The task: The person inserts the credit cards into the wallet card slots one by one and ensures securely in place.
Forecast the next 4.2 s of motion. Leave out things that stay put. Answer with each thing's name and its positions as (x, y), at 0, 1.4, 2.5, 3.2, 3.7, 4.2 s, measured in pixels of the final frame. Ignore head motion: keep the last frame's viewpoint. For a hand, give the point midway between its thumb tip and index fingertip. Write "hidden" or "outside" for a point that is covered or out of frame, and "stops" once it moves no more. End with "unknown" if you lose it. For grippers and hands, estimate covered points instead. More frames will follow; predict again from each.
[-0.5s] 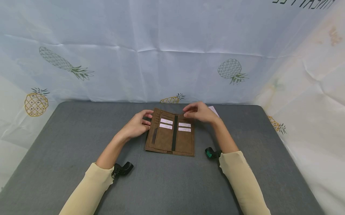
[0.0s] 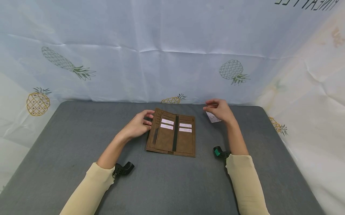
pink credit card: (212, 116) (217, 112) (190, 110) (187, 114) (187, 115) (186, 118)
right hand: (205, 106) (219, 104) (197, 104) (192, 108) (191, 110) (189, 116)

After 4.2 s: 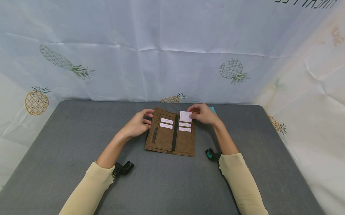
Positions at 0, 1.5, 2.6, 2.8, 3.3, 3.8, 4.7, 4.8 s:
blue credit card: (212, 110) (212, 110) (208, 111) (203, 109) (188, 109) (175, 109) (170, 110) (170, 111)
right hand: (189, 115) (206, 107) (210, 104) (206, 102) (194, 103) (181, 104) (175, 108) (175, 109)

